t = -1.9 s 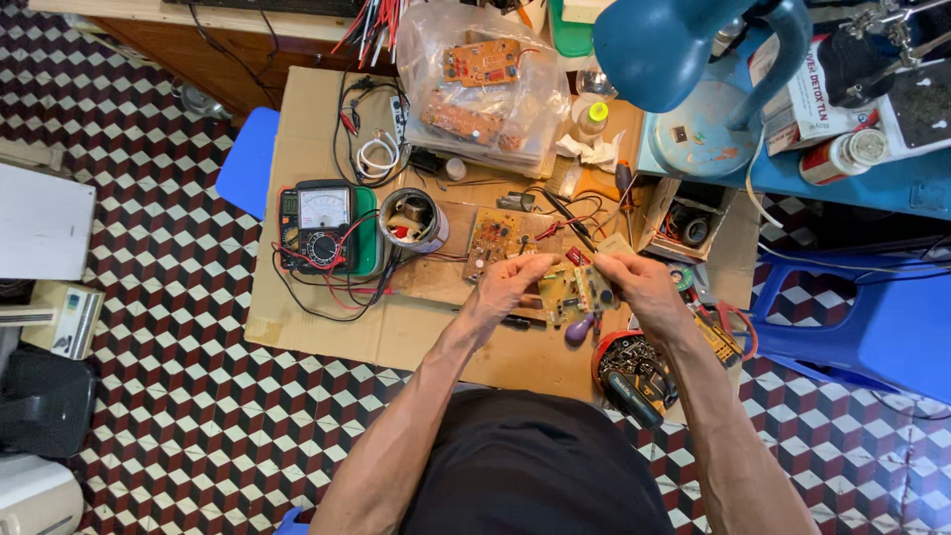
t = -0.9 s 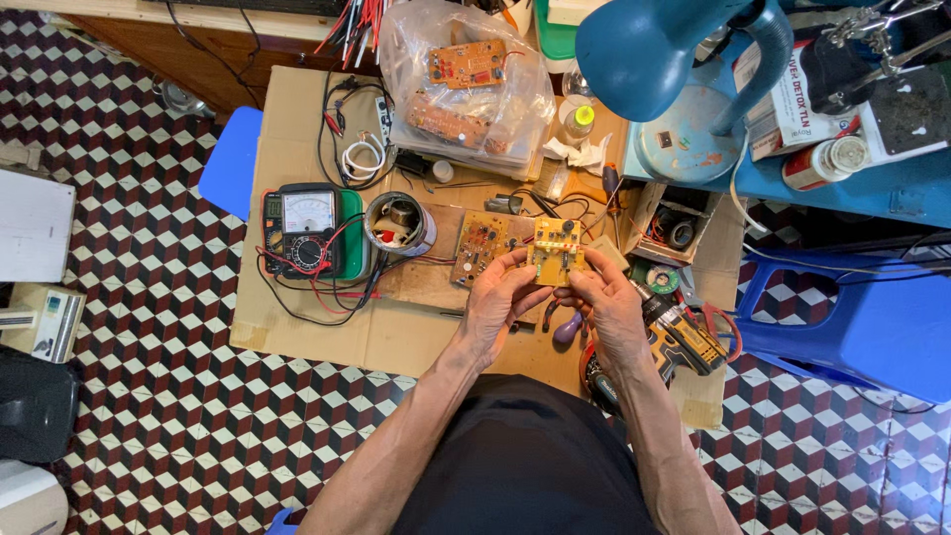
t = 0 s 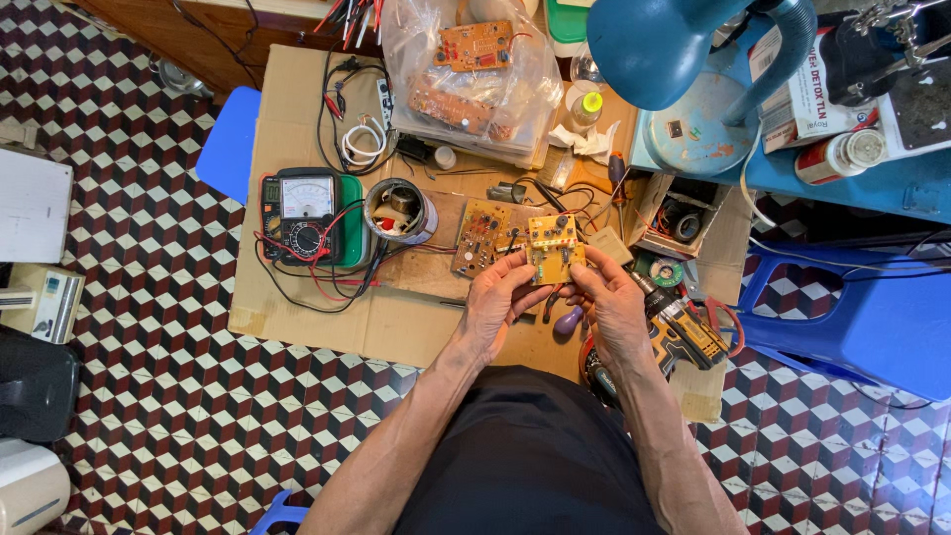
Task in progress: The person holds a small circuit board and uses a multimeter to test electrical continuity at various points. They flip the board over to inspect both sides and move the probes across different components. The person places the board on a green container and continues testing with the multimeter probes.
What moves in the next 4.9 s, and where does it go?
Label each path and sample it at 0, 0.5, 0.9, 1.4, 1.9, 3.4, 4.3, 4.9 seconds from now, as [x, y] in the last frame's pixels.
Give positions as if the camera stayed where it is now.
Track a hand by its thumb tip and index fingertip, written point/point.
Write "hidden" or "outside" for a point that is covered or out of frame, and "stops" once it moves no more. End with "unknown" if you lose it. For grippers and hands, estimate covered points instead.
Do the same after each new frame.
small yellow circuit board: [554, 248] [550, 255] [541, 261] [537, 265] [536, 264] [538, 264] [524, 271] [508, 246]
left hand: [527, 266]/[540, 255] [532, 260]/[536, 253] [531, 264]/[537, 257] [527, 264]/[536, 260] [523, 263]/[533, 257] [527, 267]/[536, 260] [483, 288]/[483, 293] [484, 275]/[464, 274]
right hand: [580, 269]/[579, 249] [575, 274]/[578, 250] [570, 282]/[574, 256] [568, 283]/[572, 257] [582, 281]/[568, 267] [570, 279]/[566, 274] [572, 288]/[568, 284] [549, 316]/[559, 308]

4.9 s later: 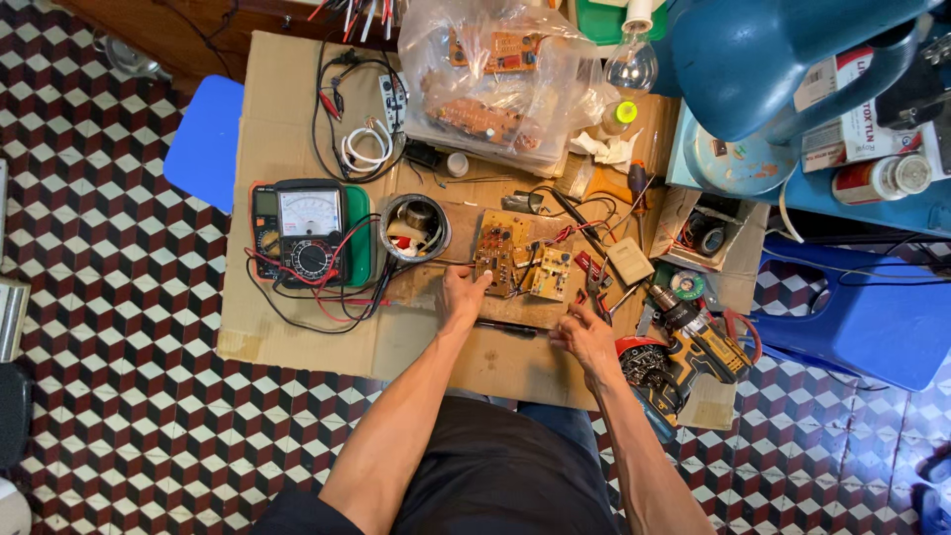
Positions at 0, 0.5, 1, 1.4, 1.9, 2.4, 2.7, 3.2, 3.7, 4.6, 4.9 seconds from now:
long brown circuit board with green back: [496, 251] [494, 241] [511, 241] [507, 244] [516, 263] [508, 236] [505, 238] [491, 259] [484, 256] stops
short black cable: hidden hidden [585, 245] [594, 270] [595, 265] [593, 272] [591, 273] [586, 278] [593, 307] stops
left hand: [490, 276]/[468, 274] [483, 262]/[473, 263] [491, 266]/[492, 260] [486, 267]/[494, 263] [485, 274]/[499, 275] [481, 269]/[485, 256] [480, 271]/[485, 256] [516, 289]/[529, 282] [498, 279]/[518, 278] [501, 276]/[504, 297] [504, 279]/[519, 277]
right hand: [564, 319]/[570, 308] [562, 328]/[559, 318] [566, 272]/[554, 264] [571, 280]/[565, 278] [571, 272]/[565, 276] [566, 281]/[561, 277] [569, 279]/[564, 274] [537, 298]/[533, 283] [552, 300]/[555, 284] [573, 299]/[561, 284] [574, 301]/[562, 284]

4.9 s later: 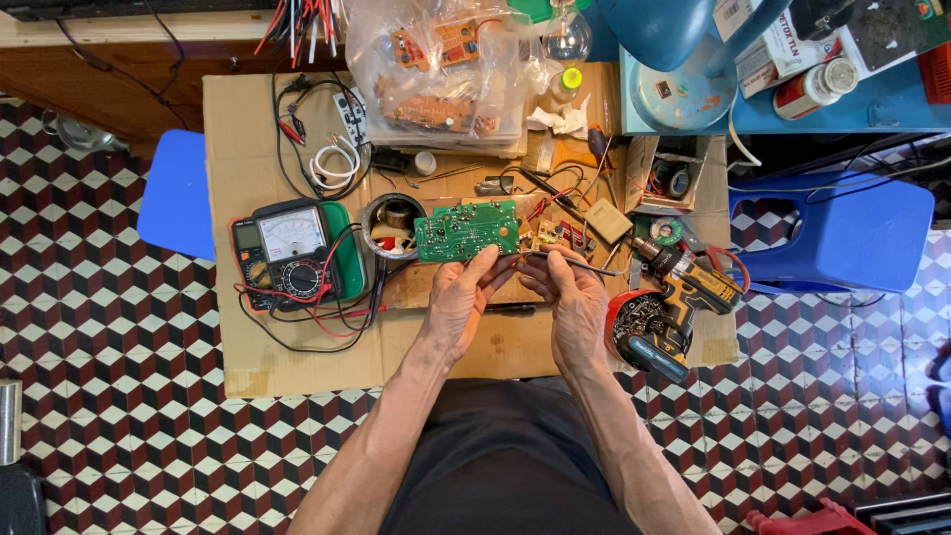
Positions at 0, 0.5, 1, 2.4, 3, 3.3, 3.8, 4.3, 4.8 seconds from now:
long brown circuit board with green back: [467, 232] [468, 236] [467, 236] [498, 257] [464, 295] [496, 274] [492, 298] [518, 294] [538, 291]
red-handled scissors: [722, 263] [722, 263] [722, 263] [722, 263] [722, 263] [719, 253] [695, 248] [720, 236] [752, 249]
short black cable: [575, 263] [571, 270] [568, 281] [552, 264] hidden hidden hidden hidden hidden
left hand: [491, 252]/[505, 248] [493, 254]/[500, 248] [493, 253]/[500, 250] [473, 291]/[436, 257] [483, 266]/[488, 269] [514, 245]/[518, 247] [484, 263]/[486, 263] [515, 264]/[520, 264] [539, 259]/[544, 262]
right hand: [559, 257]/[546, 247] [551, 257]/[548, 252] [542, 263]/[537, 261] [523, 264]/[524, 253] [574, 273]/[556, 283] [738, 279]/[728, 277] [697, 256]/[709, 245] [726, 258]/[729, 243] [779, 272]/[780, 268]

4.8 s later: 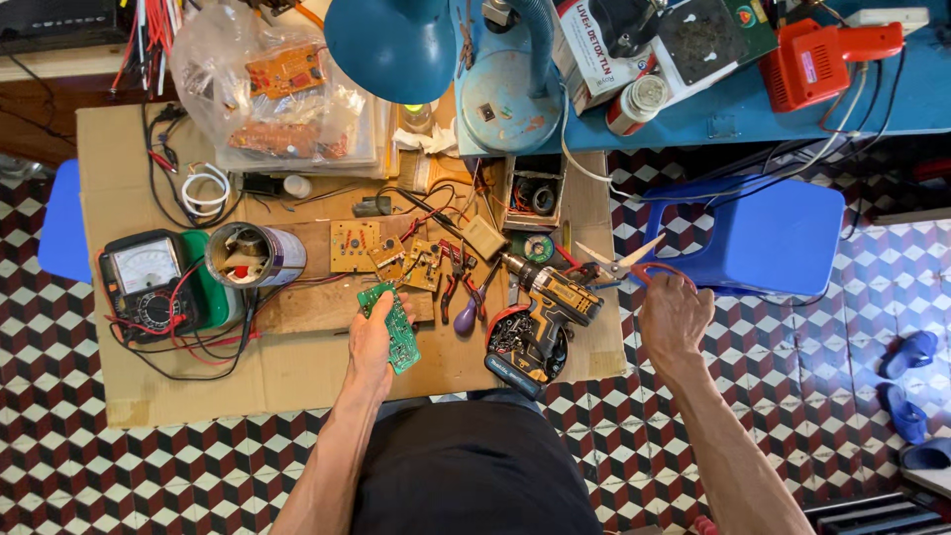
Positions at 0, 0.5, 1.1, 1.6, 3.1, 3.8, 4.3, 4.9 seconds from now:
long brown circuit board with green back: [389, 327] [410, 320] [340, 290] [342, 304] [349, 335] [377, 294] [393, 259] [299, 365]
red-handled scissors: [632, 269] [650, 281] [348, 331] [412, 344] [490, 318] [482, 328] stops
left hand: [387, 295]/[401, 296] [409, 287]/[428, 290] [336, 280]/[361, 276] [332, 276]/[345, 261] [321, 292]/[350, 294] [331, 265]/[370, 275] [339, 280]/[394, 296] [303, 377]/[321, 359]
right hand: [659, 293]/[661, 289] [686, 311]/[696, 302] [375, 377]/[379, 343] [399, 369]/[421, 363] [469, 330]/[497, 341] [386, 333]/[381, 294] [416, 244]/[422, 210] [382, 291]/[387, 286]

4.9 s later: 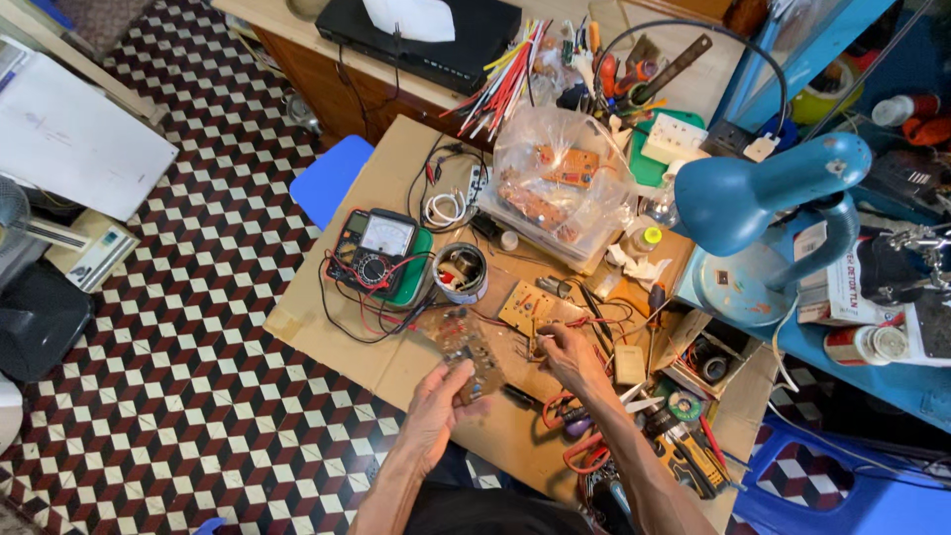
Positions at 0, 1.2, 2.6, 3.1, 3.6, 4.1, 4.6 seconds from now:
small yellow circuit board: [556, 339] [546, 332] [544, 353] [593, 185] [556, 151] stops
long brown circuit board with green back: [464, 354] [439, 306] [444, 301] [444, 294] [444, 317] [473, 351] [525, 327]
square yellow circuit board with green back: [526, 308] [526, 308] [526, 308] [526, 308] [526, 308] [539, 317] [584, 344]
left hand: [465, 365]/[478, 360] [434, 316]/[446, 321] [437, 314]/[447, 321] [438, 306]/[448, 313] [437, 329]/[445, 341] [463, 362]/[468, 358] [514, 335]/[520, 336]
right hand: [538, 339]/[535, 338] [497, 336]/[549, 328] [536, 361]/[581, 351] [578, 192]/[621, 192] [570, 275]/[571, 284] [511, 335]/[568, 320] [554, 364]/[604, 348]

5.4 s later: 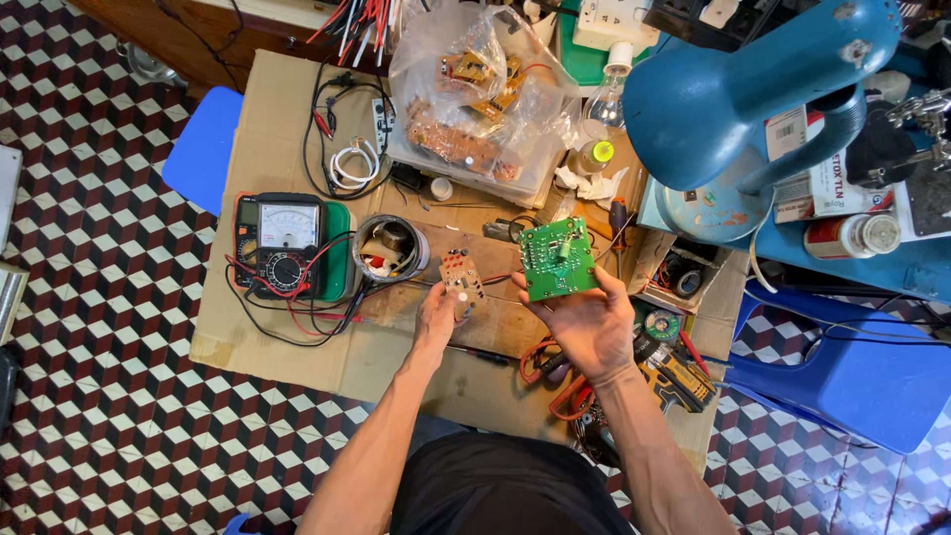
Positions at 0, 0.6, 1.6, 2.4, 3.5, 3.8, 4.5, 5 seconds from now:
square yellow circuit board with green back: [557, 259] [600, 258] [599, 263] [598, 272] [590, 287] [585, 290] [573, 308] [569, 318]
left hand: [453, 292]/[459, 285] [535, 253]/[548, 234] [540, 263]/[550, 248] [540, 269]/[548, 254] [533, 280]/[543, 265] [529, 283]/[540, 269] [519, 300]/[530, 287] [516, 308]/[526, 298]
right hand: [601, 270]/[551, 248] [648, 270]/[593, 244] [644, 275]/[589, 251] [641, 280]/[590, 255] [632, 292]/[581, 265] [629, 293]/[578, 268] [614, 310]/[567, 287] [610, 318]/[564, 295]

